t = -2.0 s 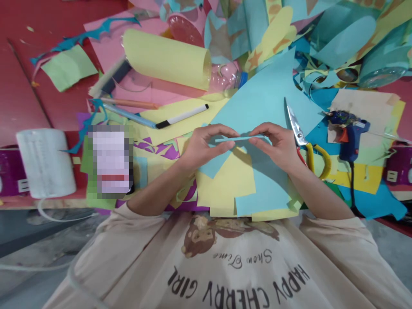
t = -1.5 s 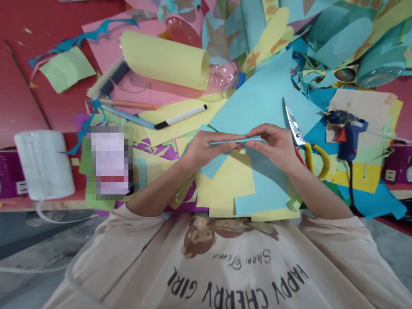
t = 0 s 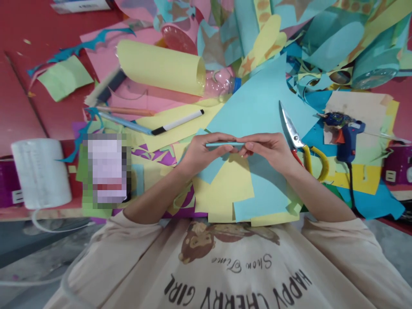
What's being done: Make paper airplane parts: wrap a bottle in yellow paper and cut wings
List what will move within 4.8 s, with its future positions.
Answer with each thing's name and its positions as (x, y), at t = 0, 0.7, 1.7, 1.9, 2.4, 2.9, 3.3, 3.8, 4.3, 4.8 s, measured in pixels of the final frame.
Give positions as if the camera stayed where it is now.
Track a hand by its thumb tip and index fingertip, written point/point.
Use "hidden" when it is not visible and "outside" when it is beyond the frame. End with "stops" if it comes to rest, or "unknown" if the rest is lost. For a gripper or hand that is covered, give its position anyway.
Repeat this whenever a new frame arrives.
thin rolled light blue paper tube: (232, 144) (233, 144) (241, 130) stops
small light blue paper sheet: (213, 166) (213, 166) (213, 166) (214, 162) (232, 160) (235, 163) (232, 163) (241, 162) (233, 162) (234, 158)
left hand: (236, 147)/(236, 141) (236, 146)/(240, 140) (223, 154)/(217, 140) (222, 146)/(216, 146) (230, 142)/(229, 138) (227, 142)/(231, 136) (231, 145)/(235, 137) (231, 142)/(232, 141) (236, 148)/(237, 144) (231, 143)/(232, 139)
right hand: (245, 145)/(236, 141) (245, 142)/(248, 143) (253, 131)/(256, 127) (252, 134)/(251, 127) (246, 140)/(249, 136) (249, 139)/(245, 138) (243, 145)/(240, 141) (245, 141)/(243, 141) (242, 147)/(239, 147) (245, 143)/(243, 140)

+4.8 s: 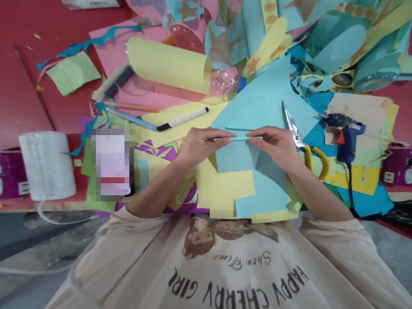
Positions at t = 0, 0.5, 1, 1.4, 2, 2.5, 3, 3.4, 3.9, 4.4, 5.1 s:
left hand: (234, 140)/(236, 137) (230, 137)/(232, 132) (227, 132)/(230, 131) (237, 144)/(236, 142) (235, 142)/(235, 141) (238, 143)/(238, 142) (235, 144)/(238, 140) (238, 145)/(238, 140) (239, 144)/(235, 144) (234, 141)/(231, 141) (232, 139)/(230, 136)
right hand: (248, 140)/(246, 138) (252, 137)/(249, 135) (253, 134)/(251, 133) (245, 146)/(242, 144) (245, 144)/(243, 141) (245, 143)/(242, 143) (245, 143)/(241, 141) (242, 145)/(239, 139) (245, 143)/(243, 146) (248, 140)/(244, 144) (248, 140)/(246, 143)

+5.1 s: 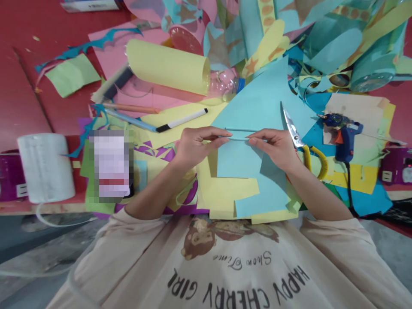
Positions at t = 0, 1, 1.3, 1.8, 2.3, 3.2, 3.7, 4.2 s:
left hand: (231, 139)/(229, 137) (238, 147)/(236, 145) (236, 145)/(235, 145) (233, 142)/(231, 147) (230, 138)/(227, 146) (235, 141)/(235, 140) (237, 141)/(239, 141) (234, 143)/(239, 140)

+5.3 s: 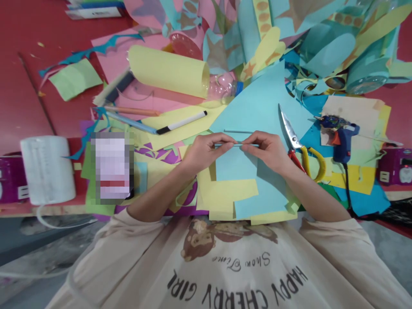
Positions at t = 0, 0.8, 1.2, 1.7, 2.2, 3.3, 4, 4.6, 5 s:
small light blue paper sheet: (236, 161) (236, 160) (237, 159) (235, 156) (238, 159) (235, 156) (241, 156) (248, 149) (248, 151)
left hand: (235, 143)/(235, 145) (238, 148)/(234, 141) (237, 144)/(233, 138) (237, 147)/(231, 134) (236, 145)/(236, 148) (235, 149)/(230, 134) (235, 149)/(234, 139) (241, 160)/(237, 137) (244, 178)/(242, 127)

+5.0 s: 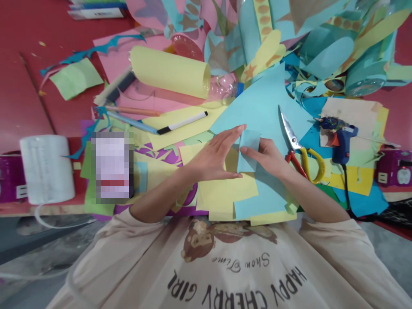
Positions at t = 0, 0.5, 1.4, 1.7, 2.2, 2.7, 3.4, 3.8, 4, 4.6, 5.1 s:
small light blue paper sheet: (248, 151) (249, 152) (248, 153) (246, 154) (244, 152) (243, 151) (241, 149) (238, 147) (237, 147) (237, 146) (234, 144)
dark blue hot glue gun: (341, 134) (341, 134) (341, 134) (341, 134) (341, 134) (341, 134) (341, 134) (341, 134) (341, 134) (345, 133) (390, 128)
left hand: (244, 179)/(243, 127) (244, 176)/(245, 130) (245, 178)/(244, 129) (244, 186)/(244, 129) (244, 181)/(244, 126) (245, 180)/(244, 125) (240, 152)/(234, 151) (240, 150)/(231, 148) (238, 148)/(231, 146) (238, 148)/(231, 146) (235, 146)/(228, 145)
right hand: (239, 148)/(245, 154) (232, 159)/(254, 161) (233, 158)/(256, 162) (236, 158)/(247, 166) (238, 152)/(251, 165) (234, 158)/(244, 164) (232, 157)/(250, 166) (275, 146)/(277, 148) (344, 151)/(344, 147) (338, 151)/(344, 142) (364, 141)/(378, 143)

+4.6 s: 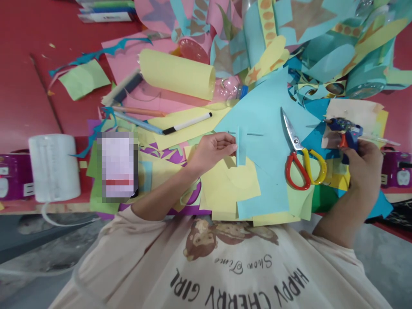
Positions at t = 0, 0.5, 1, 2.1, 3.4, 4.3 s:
small light blue paper sheet: (241, 146) (238, 145) (236, 143) (236, 142) (226, 130) (218, 123)
dark blue hot glue gun: (346, 135) (390, 129) (299, 121) (280, 129) (270, 137) (267, 139)
left hand: (243, 148)/(235, 147) (239, 146)/(232, 145) (237, 144)/(230, 142) (232, 145)/(230, 143) (229, 132)/(219, 132) (219, 122)/(212, 126)
right hand: (339, 152)/(345, 144) (365, 142)/(378, 144) (284, 144)/(279, 138) (273, 137)/(273, 148) (261, 147)/(269, 155) (257, 150)/(269, 158)

